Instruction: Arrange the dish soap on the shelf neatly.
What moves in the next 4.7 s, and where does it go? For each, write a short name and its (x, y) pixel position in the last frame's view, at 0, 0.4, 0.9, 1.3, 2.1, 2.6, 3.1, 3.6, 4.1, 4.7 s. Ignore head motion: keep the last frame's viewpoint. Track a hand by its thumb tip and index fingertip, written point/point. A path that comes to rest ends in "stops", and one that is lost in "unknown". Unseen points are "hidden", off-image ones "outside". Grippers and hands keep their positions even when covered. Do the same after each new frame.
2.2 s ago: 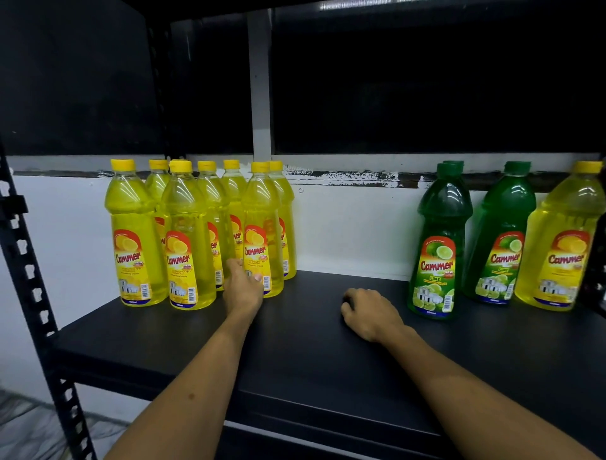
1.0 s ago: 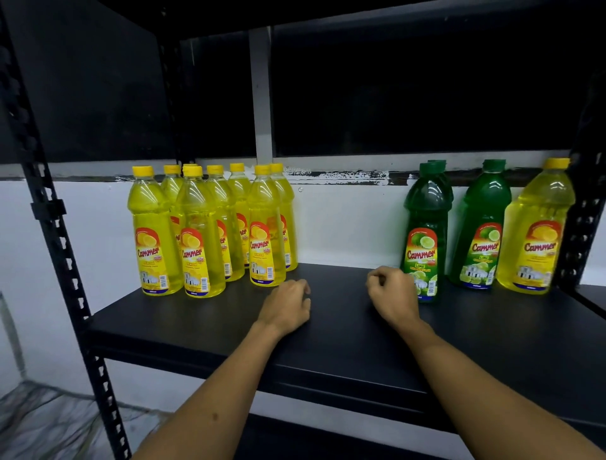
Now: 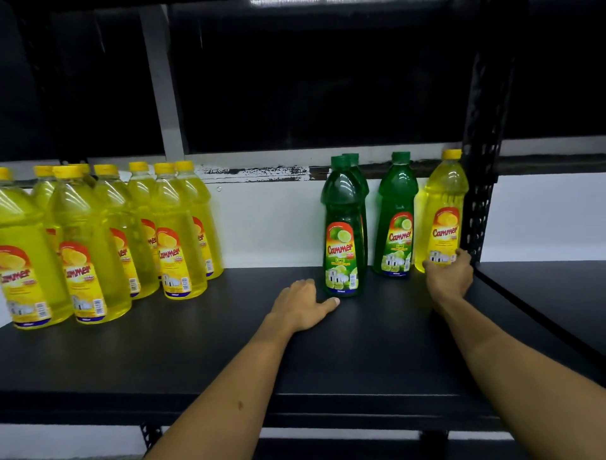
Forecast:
yellow dish soap bottle: (443, 214) (444, 216) (448, 216) (435, 227) (346, 243) (327, 244) (270, 247) (195, 249) (158, 245) (147, 246)
left hand: (337, 299)/(312, 293) (336, 298)/(310, 302) (337, 299)/(311, 299) (338, 300)/(311, 304) (354, 296)/(328, 269) (345, 294)/(319, 270) (288, 300)/(263, 274) (212, 297)/(191, 275) (171, 289)/(144, 269) (158, 289)/(111, 267)
right hand: (424, 263)/(452, 254) (419, 244)/(449, 242) (422, 244)/(459, 245) (408, 261)/(451, 256) (368, 300)/(368, 270) (358, 311)/(358, 296) (326, 311)/(321, 312) (260, 307)/(262, 309) (236, 301)/(245, 302) (235, 301)/(244, 305)

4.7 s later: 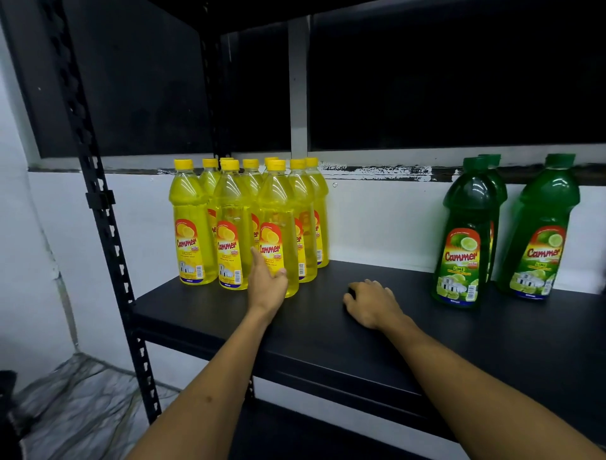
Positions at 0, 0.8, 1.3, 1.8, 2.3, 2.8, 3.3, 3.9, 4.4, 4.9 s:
green dish soap bottle: (466, 236) (466, 236) (466, 234) (398, 237) (343, 237) (358, 224) (360, 216) (366, 217) (372, 218) (372, 218)
green dish soap bottle: (492, 223) (492, 223) (492, 223) (492, 223) (492, 223) (492, 223) (492, 223) (492, 223) (492, 223) (477, 223)
left hand: (284, 269)/(250, 246) (345, 301)/(346, 290) (364, 310)/(351, 294) (365, 290)/(338, 273) (364, 278)/(329, 266) (373, 261)/(344, 251) (367, 250)/(345, 243) (369, 250)/(346, 246) (384, 290)/(364, 277) (385, 289)/(365, 281)
right hand: (347, 292)/(352, 297) (418, 279)/(412, 275) (436, 286)/(492, 265) (394, 301)/(404, 258) (389, 301)/(398, 297) (392, 283)/(401, 285) (395, 278)/(403, 279) (394, 278)/(403, 278) (433, 258)/(431, 257) (455, 270)/(495, 248)

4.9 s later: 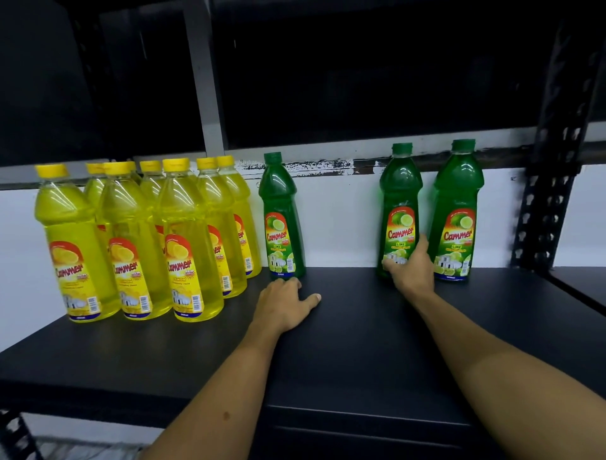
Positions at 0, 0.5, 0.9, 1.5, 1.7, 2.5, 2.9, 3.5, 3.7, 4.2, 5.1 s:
green dish soap bottle: (400, 212) (373, 214) (320, 226) (305, 233) (298, 234) (257, 230) (260, 225) (266, 228) stops
green dish soap bottle: (455, 212) (455, 212) (455, 212) (455, 212) (455, 212) (455, 212) (455, 212) (455, 212) (455, 212) (454, 211) (365, 229)
left hand: (318, 292)/(298, 286) (319, 287)/(293, 278) (315, 267)/(284, 252) (324, 282)/(302, 260) (320, 281)/(295, 264) (284, 274)/(254, 274) (286, 269)/(256, 263) (291, 289)/(281, 295) (322, 303)/(310, 301) (325, 306)/(313, 290) (338, 305)/(299, 268)
right hand: (384, 262)/(418, 235) (372, 270)/(388, 235) (355, 281)/(346, 271) (348, 294)/(350, 296) (348, 294)/(350, 295) (347, 293)/(349, 301) (348, 292)/(351, 299) (404, 271)/(405, 259) (441, 272)/(453, 261) (430, 263)/(469, 246) (364, 305)/(370, 260)

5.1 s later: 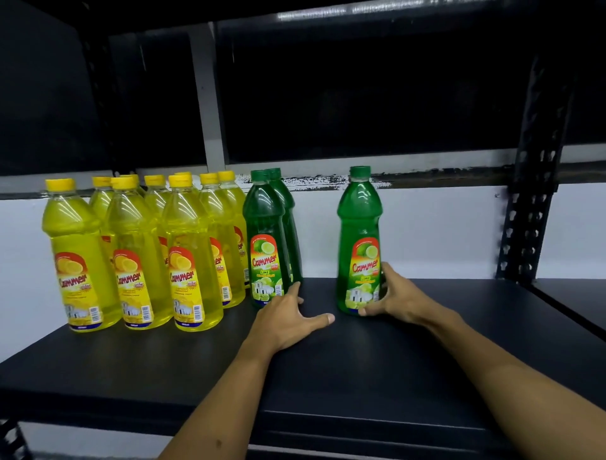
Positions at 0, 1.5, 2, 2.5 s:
green dish soap bottle: (360, 243) (260, 254) (259, 254) (253, 255)
left hand: (334, 315)/(297, 279) (270, 317)/(247, 284) (269, 315)/(244, 284) (259, 294)/(217, 269)
right hand: (359, 315)/(365, 271) (360, 307)/(374, 293) (360, 308)/(373, 299) (368, 309)/(380, 318)

